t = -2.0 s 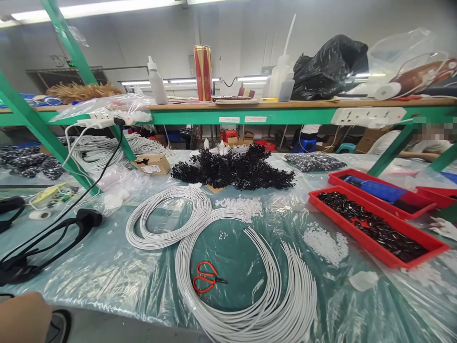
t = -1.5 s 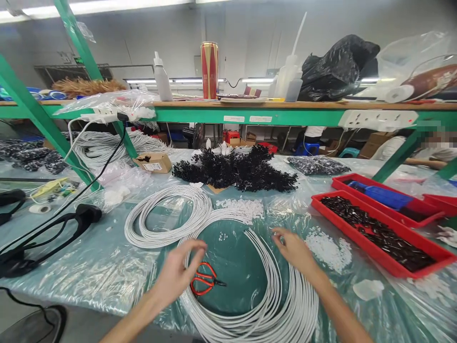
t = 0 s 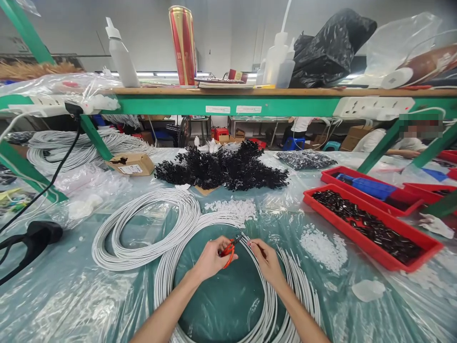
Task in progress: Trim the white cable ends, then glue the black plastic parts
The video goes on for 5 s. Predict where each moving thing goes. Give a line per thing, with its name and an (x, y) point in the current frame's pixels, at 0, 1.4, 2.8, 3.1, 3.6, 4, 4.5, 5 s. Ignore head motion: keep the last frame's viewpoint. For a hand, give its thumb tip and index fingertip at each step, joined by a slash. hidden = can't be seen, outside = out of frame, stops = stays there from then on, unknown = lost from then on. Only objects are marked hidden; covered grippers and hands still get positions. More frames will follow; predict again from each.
orange-handled scissors: (230, 250) (233, 262) (228, 256) (229, 258) (226, 255) (225, 254) (217, 242) (212, 239)
white cable: (277, 295) (276, 304) (274, 308) (272, 310) (271, 310) (271, 312) (275, 307) hidden
left hand: (237, 256)/(231, 251) (241, 264)/(234, 265) (238, 259)/(232, 256) (237, 257)/(232, 252) (241, 265)/(229, 256) (241, 259)/(229, 251) (225, 241)/(218, 240) (216, 238)/(212, 238)
right hand: (252, 243)/(246, 248) (246, 250)/(247, 263) (248, 252)/(245, 259) (242, 258)/(238, 264) (240, 261)/(240, 272) (241, 259)/(238, 265) (248, 248)/(244, 251) (261, 240)/(257, 234)

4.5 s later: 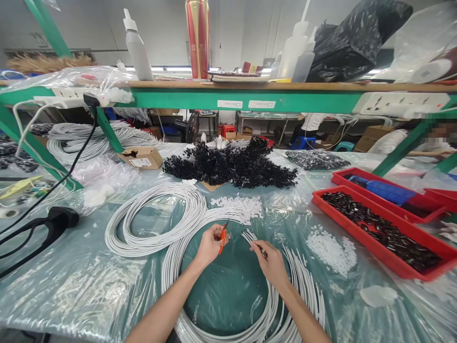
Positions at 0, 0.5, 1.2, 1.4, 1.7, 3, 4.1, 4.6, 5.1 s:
orange-handled scissors: (224, 236) (218, 233) (219, 233) (219, 233) (222, 234) (237, 256) (238, 260) stops
white cable: hidden hidden (294, 289) (293, 287) (290, 286) (282, 301) (281, 308) stops
left hand: (232, 236)/(225, 235) (223, 233)/(218, 233) (223, 232)/(218, 233) (224, 232)/(218, 234) (226, 234)/(219, 235) (244, 257)/(236, 257) (246, 261)/(238, 260) stops
right hand: (255, 244)/(250, 247) (268, 238)/(264, 232) (288, 252)/(287, 252) (288, 250)/(286, 250) (283, 242)/(278, 235) (253, 245)/(250, 252) (252, 250)/(252, 259) (253, 252)/(254, 266) (256, 253)/(252, 260)

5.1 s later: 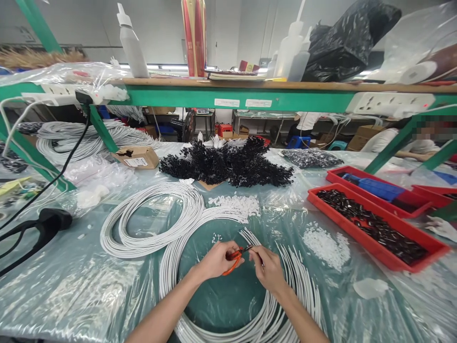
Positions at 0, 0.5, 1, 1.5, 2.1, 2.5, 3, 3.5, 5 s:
orange-handled scissors: (235, 258) (234, 259) (233, 250) (232, 251) (232, 249) (230, 246) (225, 239) (218, 234) (235, 253)
left hand: (244, 260)/(236, 259) (245, 262)/(235, 260) (247, 257)/(236, 251) (247, 258)/(237, 249) (244, 256)/(236, 248) (243, 251)/(234, 244) (229, 242)/(229, 238) (218, 236)/(218, 234) (242, 255)/(235, 254)
right hand: (254, 250)/(250, 257) (252, 250)/(250, 258) (252, 249)/(248, 252) (246, 254)/(243, 263) (245, 254)/(242, 260) (245, 251)/(240, 254) (254, 242)/(251, 245) (261, 238)/(257, 238) (252, 243)/(249, 249)

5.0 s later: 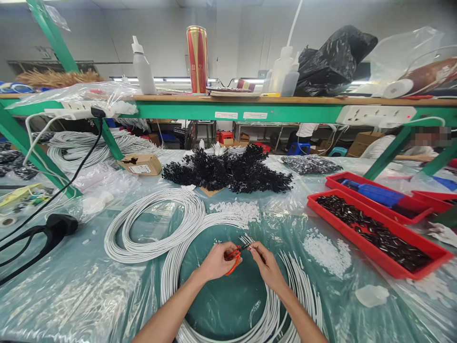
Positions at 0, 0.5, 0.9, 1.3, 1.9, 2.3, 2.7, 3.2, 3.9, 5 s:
left hand: (242, 259)/(235, 259) (243, 261)/(237, 261) (244, 263)/(237, 262) (245, 261)/(239, 262) (247, 264)/(240, 263) (247, 265)/(241, 264) (245, 264)/(241, 264) (246, 266)/(238, 265) (244, 255)/(241, 250) (246, 254)/(239, 250)
right hand: (251, 247)/(248, 253) (251, 249)/(250, 257) (252, 249)/(251, 259) (251, 249)/(252, 260) (252, 251)/(251, 262) (254, 253)/(251, 261) (254, 250)/(252, 262) (254, 253)/(252, 261) (252, 253)/(248, 258) (246, 258)/(243, 265)

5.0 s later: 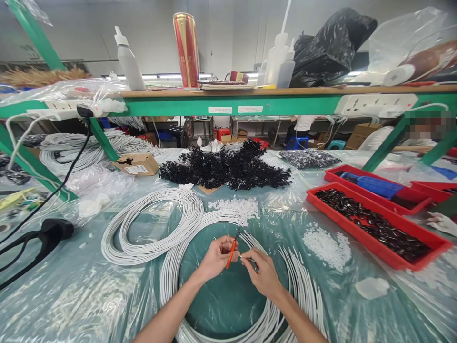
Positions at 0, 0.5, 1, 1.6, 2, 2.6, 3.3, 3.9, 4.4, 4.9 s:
orange-handled scissors: (233, 250) (234, 251) (234, 252) (234, 251) (234, 251) (234, 251) (233, 250) (218, 238) stops
white cable: (276, 311) (276, 309) (277, 310) (278, 310) (278, 309) (278, 309) (279, 307) (289, 297) stops
left hand: (244, 253)/(238, 248) (239, 252)/(239, 246) (241, 253)/(240, 248) (239, 252)/(238, 245) (238, 252)/(237, 245) (241, 253)/(238, 246) (238, 251)/(237, 245) (218, 241)/(219, 237) stops
right hand: (244, 256)/(241, 263) (245, 253)/(242, 264) (244, 253)/(243, 266) (244, 253)/(242, 264) (245, 250)/(242, 262) (243, 252)/(241, 264) (245, 250)/(243, 263) (267, 235)/(261, 235) (274, 235)/(273, 239) (283, 253)/(284, 255)

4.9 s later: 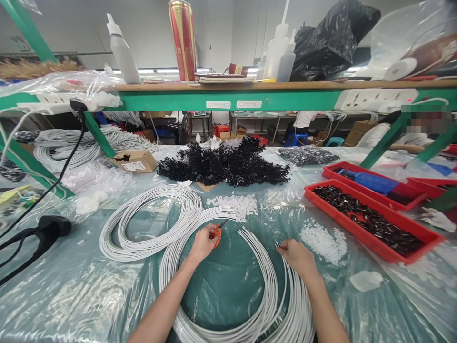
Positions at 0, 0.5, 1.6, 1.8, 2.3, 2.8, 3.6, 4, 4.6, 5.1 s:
orange-handled scissors: (217, 234) (221, 235) (230, 248) stops
white cable: hidden (289, 279) (276, 294) (277, 295) (278, 298) stops
left hand: (217, 236)/(219, 233) (222, 236)/(221, 235) (237, 249)/(230, 250) (237, 249)/(230, 250) (237, 250)/(231, 250) (239, 251)/(232, 252) (237, 251)/(236, 251) (237, 254)/(231, 253) (239, 254)/(231, 253) (238, 249)/(234, 247)
right hand: (280, 248)/(282, 251) (261, 236)/(261, 236) (242, 236)/(239, 245) (242, 236)/(241, 245) (242, 237)/(240, 245) (242, 239)/(242, 250) stops

